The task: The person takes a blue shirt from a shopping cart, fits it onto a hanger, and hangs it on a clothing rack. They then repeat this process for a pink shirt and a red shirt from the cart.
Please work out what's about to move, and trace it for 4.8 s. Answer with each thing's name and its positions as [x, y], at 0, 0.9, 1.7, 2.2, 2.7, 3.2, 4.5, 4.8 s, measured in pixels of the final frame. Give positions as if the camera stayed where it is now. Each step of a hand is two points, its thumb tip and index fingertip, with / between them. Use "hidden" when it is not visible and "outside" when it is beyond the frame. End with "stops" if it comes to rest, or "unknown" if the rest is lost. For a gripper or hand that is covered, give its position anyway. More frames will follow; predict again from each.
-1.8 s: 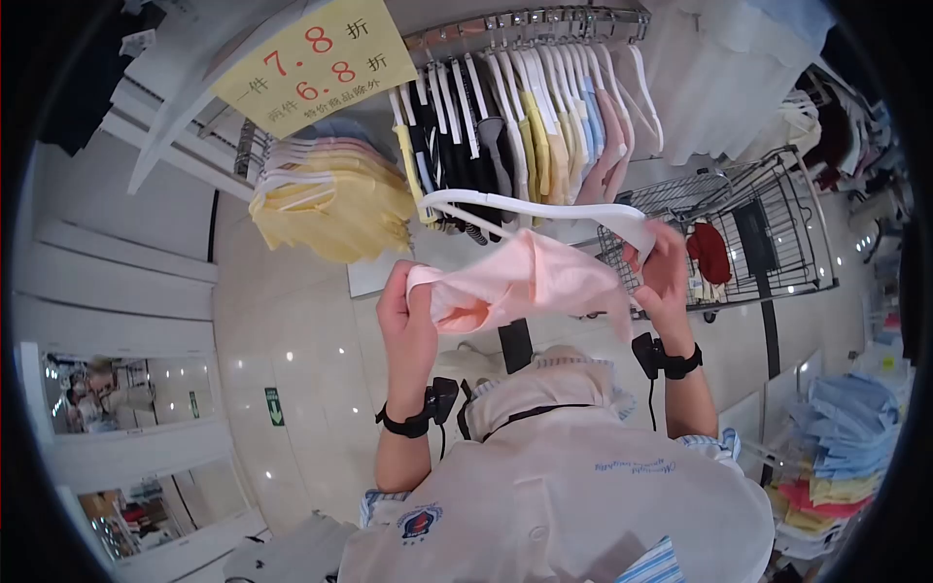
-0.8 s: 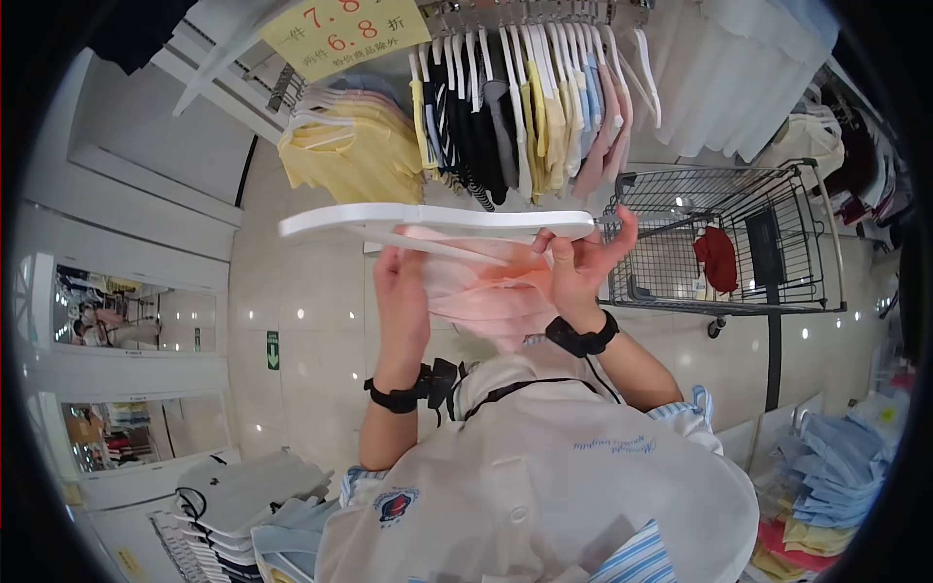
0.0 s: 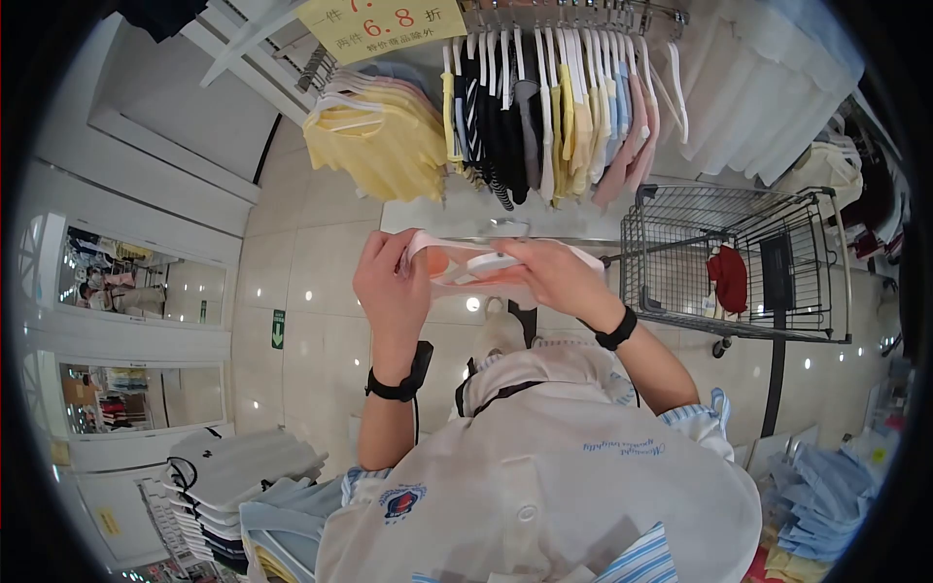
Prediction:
pink shirt: [474, 274] [488, 279] [543, 275] [667, 243] [684, 217] [666, 152] [646, 136] [646, 136]
white plastic hanger: [503, 259] [510, 232] [575, 214] [726, 162] [725, 110] [683, 66] [655, 80] [655, 80]
left hand: [416, 251]/[418, 233] [454, 259]/[458, 237] [538, 197]/[537, 190] [557, 126]/[568, 107] [537, 142]/[549, 132] [544, 130]/[553, 120] [543, 157]/[543, 147] [545, 160]/[545, 149]
right hand: [519, 269]/[495, 239] [533, 232]/[513, 205] [638, 252]/[641, 244] [747, 237]/[757, 240] [736, 173]/[745, 174] [698, 95]/[706, 96] [675, 85]/[683, 84] [674, 78]/[681, 81]

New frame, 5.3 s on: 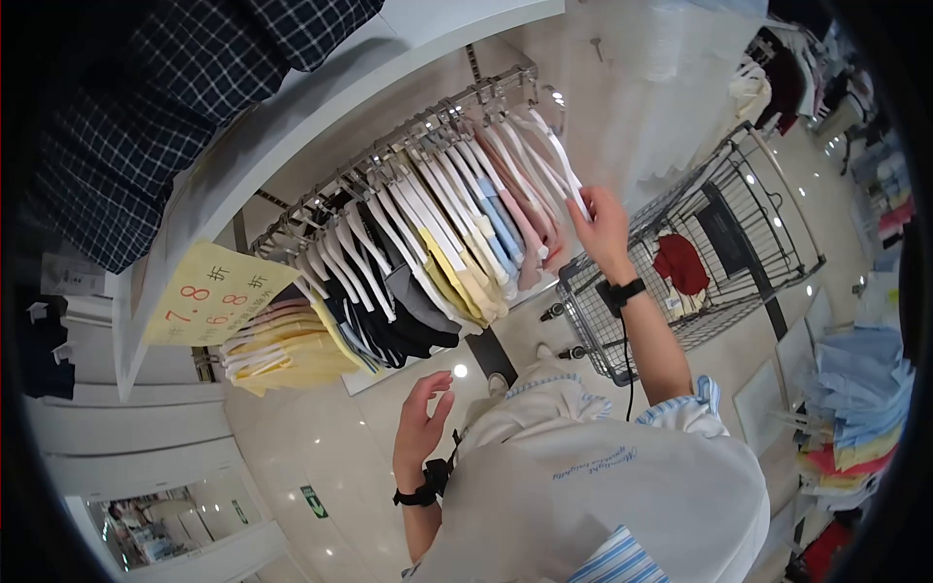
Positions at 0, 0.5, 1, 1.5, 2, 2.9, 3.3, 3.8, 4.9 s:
white plastic hanger: [561, 163] [671, 301] [649, 438] [664, 463] [703, 438] [660, 368] [718, 402] [732, 406] [694, 335]
red knit shirt: [679, 262] [679, 262] [679, 262] [679, 262] [679, 262] [679, 262] [679, 262] [676, 261] [786, 298]
left hand: [453, 394]/[448, 374] [466, 399]/[473, 384] [524, 421]/[533, 399] [674, 502]/[686, 474] [743, 451]/[738, 441] [700, 362]/[695, 375] [744, 406]/[740, 418] [750, 412]/[744, 419] [764, 348]/[755, 344]
right hand: [569, 201]/[581, 196] [658, 392]/[671, 394] [652, 492]/[655, 488] [698, 509]/[709, 501] [735, 458]/[740, 448] [724, 268]/[724, 266] [697, 274]/[694, 268] [690, 283]/[686, 280] [804, 288]/[798, 264]

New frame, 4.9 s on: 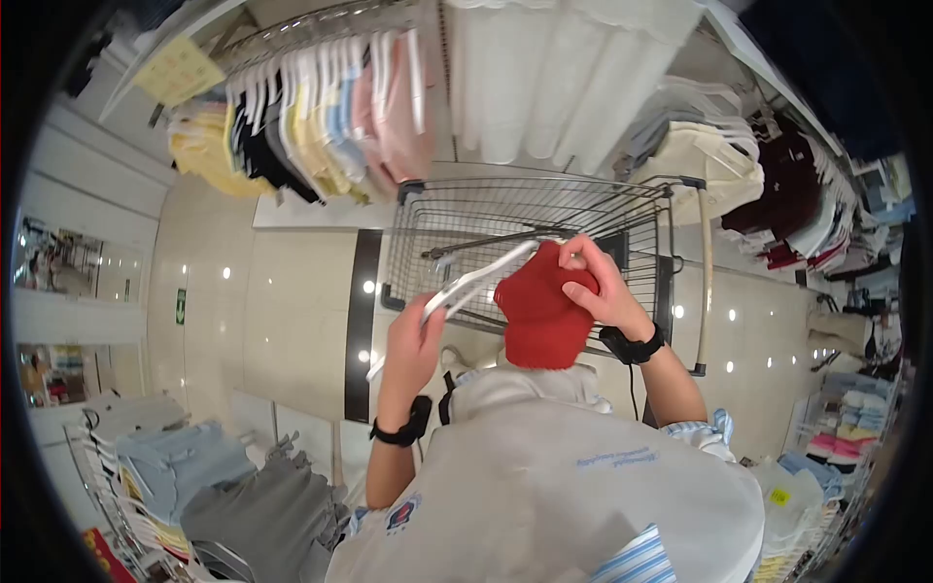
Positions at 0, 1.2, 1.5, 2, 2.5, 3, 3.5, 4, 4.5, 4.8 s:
white plastic hanger: [452, 294] [434, 254] [476, 239] [469, 281] [480, 330] [575, 243] [650, 191] [642, 178] [618, 184] [627, 162]
red knit shirt: [544, 306] [469, 369] [448, 365] [484, 365] [510, 396] [501, 348] [494, 356] [548, 337] [511, 363] [570, 314]
left hand: [442, 310]/[438, 300] [416, 389]/[406, 361] [403, 355]/[409, 348] [469, 353]/[477, 329] [471, 419]/[458, 425] [399, 453]/[393, 444] [419, 398]/[417, 383] [486, 427]/[473, 392] [452, 499]/[434, 465] [551, 413]/[547, 367]
right hand: [561, 299]/[563, 259] [479, 305]/[475, 307] [508, 294]/[503, 296] [495, 347]/[498, 310] [544, 336]/[538, 320] [611, 288]/[611, 272] [670, 247]/[664, 241] [665, 217]/[659, 218] [638, 218]/[635, 221] [645, 213]/[635, 213]

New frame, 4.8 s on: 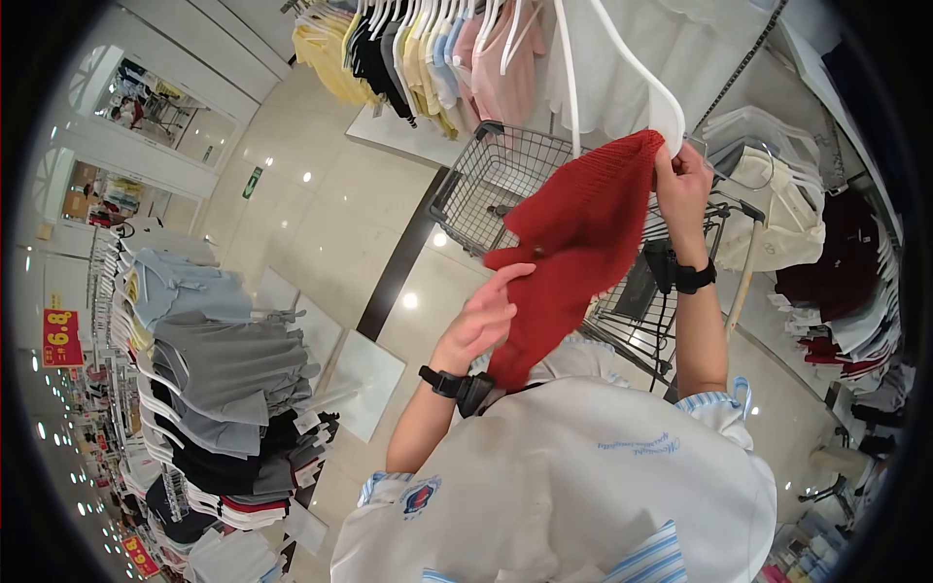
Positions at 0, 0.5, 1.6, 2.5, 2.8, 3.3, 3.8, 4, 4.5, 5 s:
white plastic hanger: [641, 90] [560, 153] [239, 179] [255, 67] [270, 60] [276, 72] [284, 33] [295, 27] [298, 19] [316, 47]
red knit shirt: [576, 245] [440, 232] [258, 246] [254, 148] [247, 125] [248, 101] [263, 69] [265, 64] [251, 67] [273, 77]
left hand: [513, 308]/[529, 269] [404, 257]/[377, 208] [270, 255]/[245, 240] [242, 207]/[247, 214] [218, 147]/[224, 145] [238, 93]/[244, 80] [241, 91]/[245, 82] [245, 81]/[245, 80] [239, 60]/[242, 59] [247, 69]/[247, 73]
right hand: [653, 139]/[648, 144] [543, 190]/[558, 184] [249, 222]/[261, 208] [261, 91]/[260, 82] [267, 90]/[274, 76] [270, 96]/[278, 82] [279, 49]/[279, 42] [288, 46]/[288, 40] [293, 36]/[295, 26] [311, 61]/[321, 48]

